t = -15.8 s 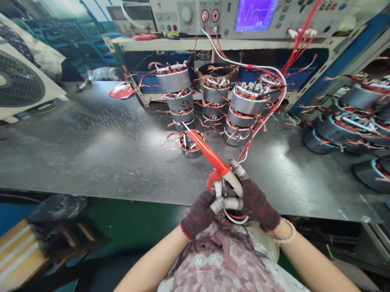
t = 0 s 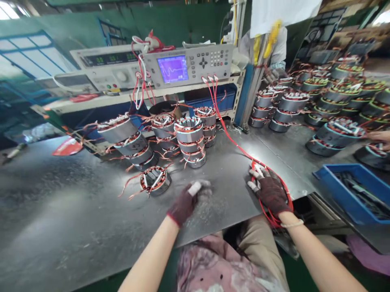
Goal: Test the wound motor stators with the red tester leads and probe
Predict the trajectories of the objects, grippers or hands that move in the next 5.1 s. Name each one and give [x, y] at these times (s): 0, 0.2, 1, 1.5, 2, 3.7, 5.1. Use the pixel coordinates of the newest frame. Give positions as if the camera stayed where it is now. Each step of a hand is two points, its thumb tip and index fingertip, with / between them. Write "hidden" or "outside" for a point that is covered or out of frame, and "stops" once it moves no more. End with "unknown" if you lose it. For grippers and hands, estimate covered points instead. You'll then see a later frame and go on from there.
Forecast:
stack of wound stators: [191, 143] [191, 142] [216, 163] [222, 163] [222, 161] stops
red tester leads with clips: [268, 185] [267, 186] [272, 190] [271, 195] [275, 190] [256, 243] [260, 223]
left hand: [196, 172]/[201, 177] [196, 156]/[198, 163] [222, 187]/[221, 195] [203, 187]/[202, 189] [215, 195]/[211, 197] [231, 243]/[234, 246] [236, 225]/[232, 235]
right hand: [251, 182]/[251, 173] [251, 183]/[251, 173] [248, 171]/[249, 162] [249, 149]/[248, 146] [269, 173]/[271, 166] [272, 158]/[267, 145] [264, 159]/[269, 138]

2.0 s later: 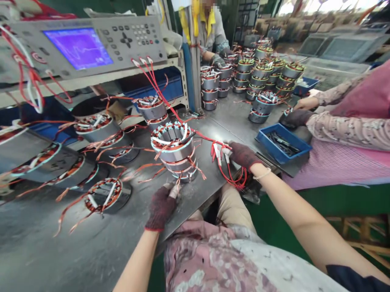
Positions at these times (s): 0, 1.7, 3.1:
red tester leads with clips: [229, 162] [212, 214] [213, 196]
left hand: [180, 187]/[177, 190] [196, 224]/[203, 224] [196, 207]/[199, 216]
right hand: [223, 150]/[225, 143] [216, 136]/[213, 125] [212, 139]/[213, 118]

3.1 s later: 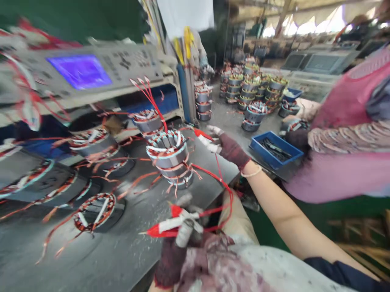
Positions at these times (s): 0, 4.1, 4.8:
red tester leads with clips: [207, 207] [208, 199] [212, 189]
right hand: [207, 149]/[207, 130] [251, 219]/[232, 191] [212, 233]/[198, 199]

